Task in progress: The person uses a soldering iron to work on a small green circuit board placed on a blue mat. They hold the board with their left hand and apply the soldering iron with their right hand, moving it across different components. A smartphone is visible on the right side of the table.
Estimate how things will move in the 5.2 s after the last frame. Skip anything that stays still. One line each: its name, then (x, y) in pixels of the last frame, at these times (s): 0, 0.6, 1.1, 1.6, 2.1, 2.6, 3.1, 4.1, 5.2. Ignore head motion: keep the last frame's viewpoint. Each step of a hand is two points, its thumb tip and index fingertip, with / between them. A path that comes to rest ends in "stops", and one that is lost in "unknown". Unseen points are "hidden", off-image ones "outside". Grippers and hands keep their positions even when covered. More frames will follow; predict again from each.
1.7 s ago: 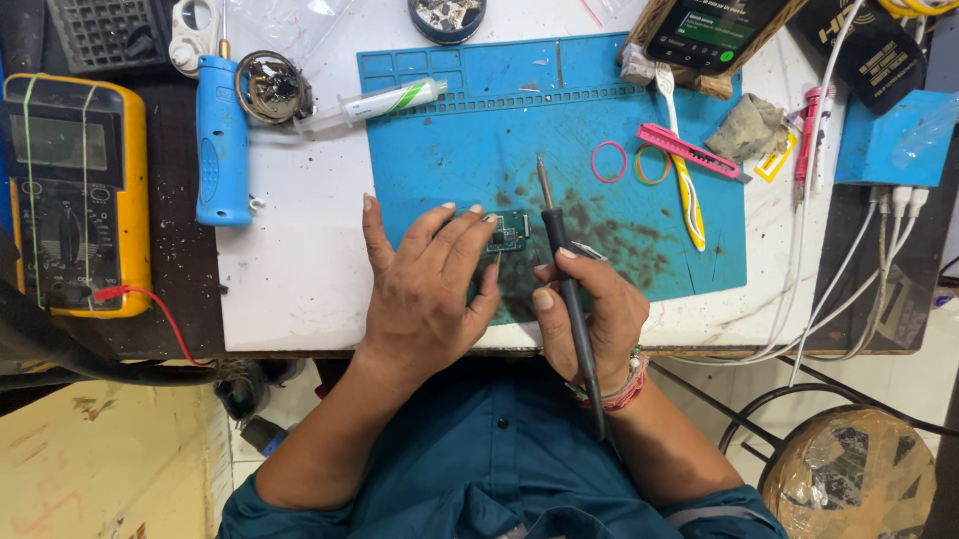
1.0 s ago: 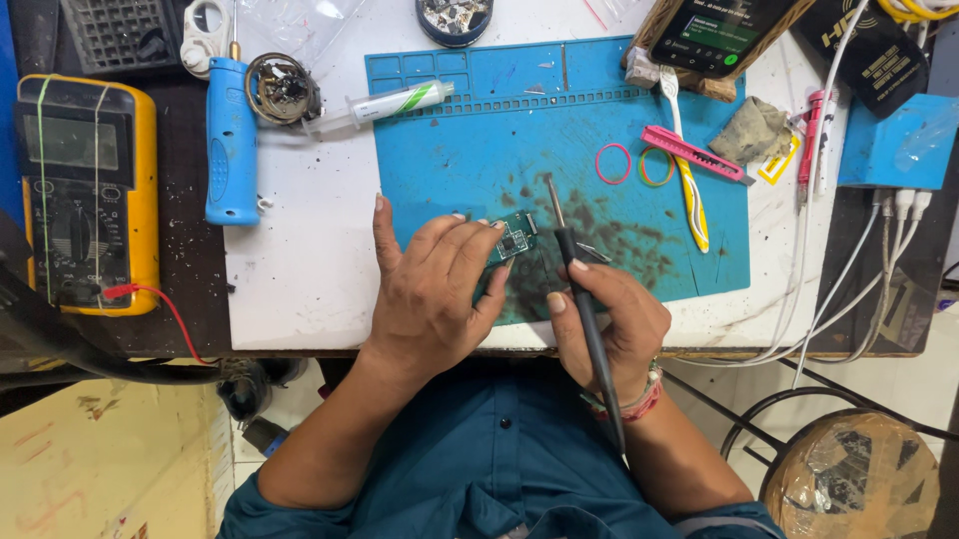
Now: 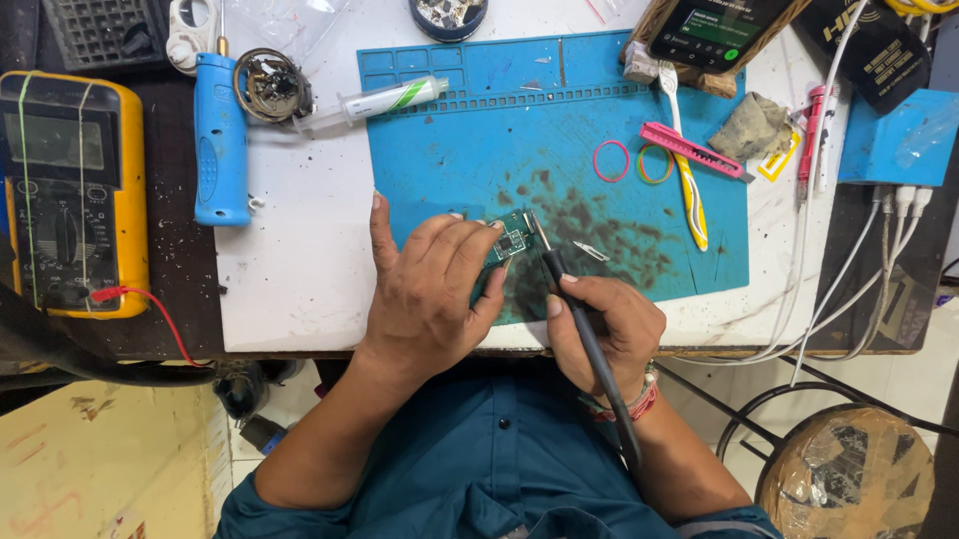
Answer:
black soldering iron: (587, 335) (587, 338) (799, 179) (855, 84) (843, 71) (769, 58) (788, 76) (697, 249) (616, 322)
right hand: (558, 296)/(569, 280) (554, 297)/(571, 284) (712, 168)/(776, 145) (751, 95)/(866, 29) (752, 65)/(868, 3) (691, 47)/outside (669, 93)/(807, 29) (657, 229)/(693, 179) (590, 291)/(597, 253)

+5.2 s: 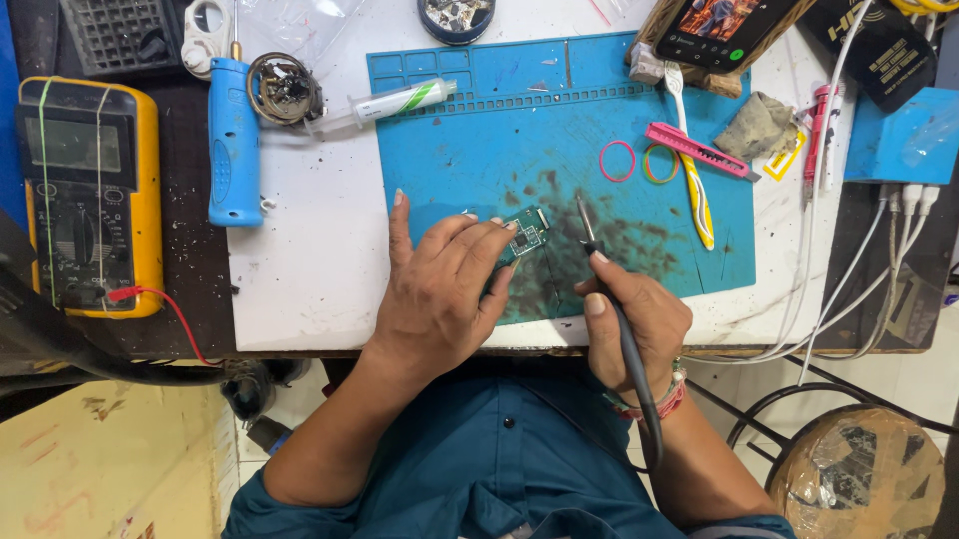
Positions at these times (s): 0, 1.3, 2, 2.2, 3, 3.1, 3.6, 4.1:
black soldering iron: (622, 322) (633, 313) (609, 347) (609, 347) (608, 351) stops
right hand: (596, 291)/(603, 253) (605, 295)/(614, 245) (576, 309)/(590, 289) (573, 310)/(590, 293) (573, 312)/(594, 302) stops

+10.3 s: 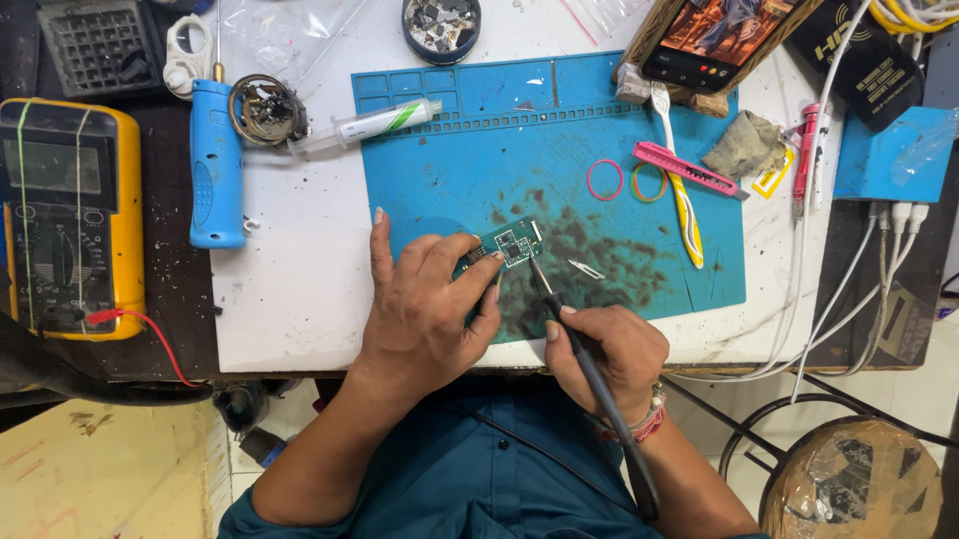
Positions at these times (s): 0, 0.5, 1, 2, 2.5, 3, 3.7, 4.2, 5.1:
right hand: (552, 323)/(567, 314) (553, 323)/(568, 314) (550, 325)/(566, 314) (553, 325)/(568, 316) (547, 328)/(562, 320) (545, 333)/(558, 322) (542, 335)/(555, 326) (540, 336)/(553, 323) (537, 335)/(547, 321)

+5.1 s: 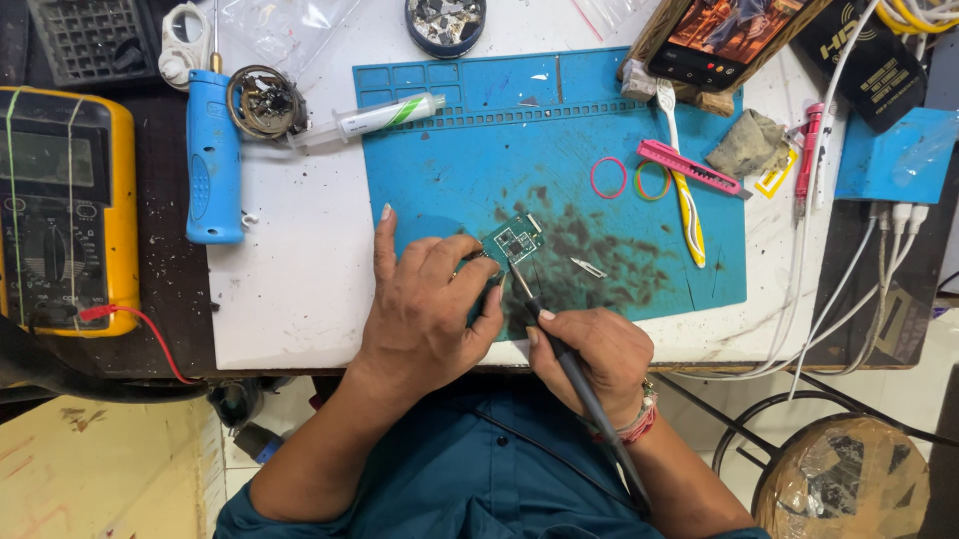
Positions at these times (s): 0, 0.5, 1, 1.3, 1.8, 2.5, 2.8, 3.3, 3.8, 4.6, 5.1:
black soldering iron: (572, 371) (578, 375) (580, 375) (580, 375) (581, 375) (583, 376) (588, 369) (588, 356) (587, 358) (613, 371) (594, 365)
small green circuit board: (498, 255) (499, 254) (499, 254) (499, 254) (499, 255) (499, 255) (500, 255) (496, 251) (498, 253) (504, 253) (525, 243)
left hand: (497, 294)/(492, 267) (497, 293)/(492, 267) (497, 294)/(491, 267) (497, 294)/(492, 267) (499, 293)/(492, 266) (498, 294)/(493, 268) (497, 294)/(492, 267) (495, 294)/(492, 267) (494, 295)/(492, 256) (483, 318)/(508, 199) (510, 324)/(479, 248)
right hand: (537, 331)/(548, 318) (541, 333)/(554, 320) (543, 332)/(556, 321) (543, 332)/(558, 320) (545, 331)/(560, 319) (550, 329)/(563, 317) (556, 320)/(570, 310) (556, 315)/(571, 305) (559, 318)/(574, 306) (578, 318)/(593, 303) (552, 320)/(568, 305)

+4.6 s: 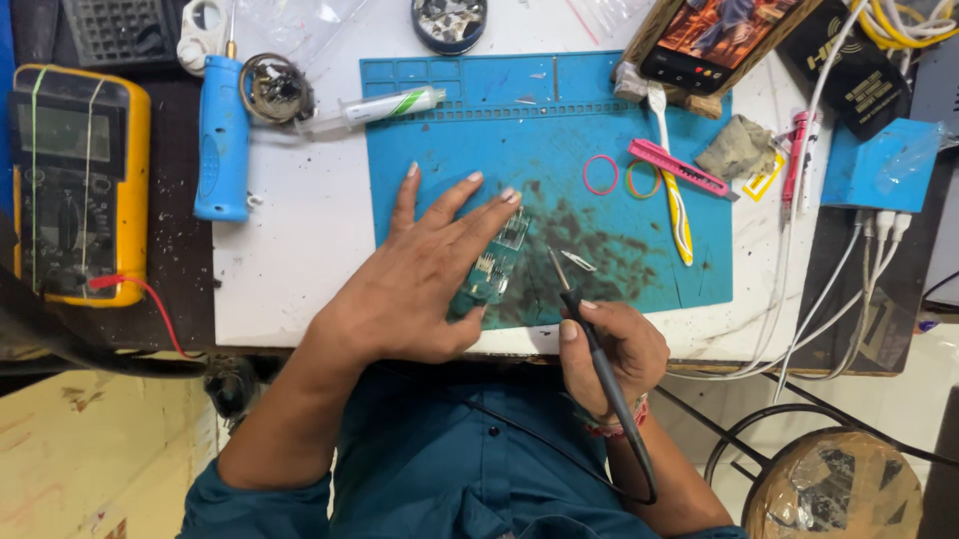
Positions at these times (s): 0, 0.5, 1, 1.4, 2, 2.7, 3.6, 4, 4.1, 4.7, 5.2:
black soldering iron: (604, 371) (586, 365) (582, 360) (583, 361) (583, 363) (584, 362) (577, 368) stops
small green circuit board: (499, 255) (520, 246) (517, 248) (518, 248) (518, 248) (522, 233) (514, 239) stops
left hand: (478, 318)/(503, 202) (505, 324)/(475, 249) (493, 305)/(483, 260) (494, 305)/(484, 259) (494, 305)/(484, 259) (494, 303)/(488, 248) (492, 297)/(481, 270) stops
right hand: (571, 320)/(586, 305) (546, 321)/(561, 306) (543, 320)/(554, 306) (542, 320)/(554, 307) (541, 319)/(554, 306) (553, 322)/(566, 310) (540, 327)/(552, 313) stops

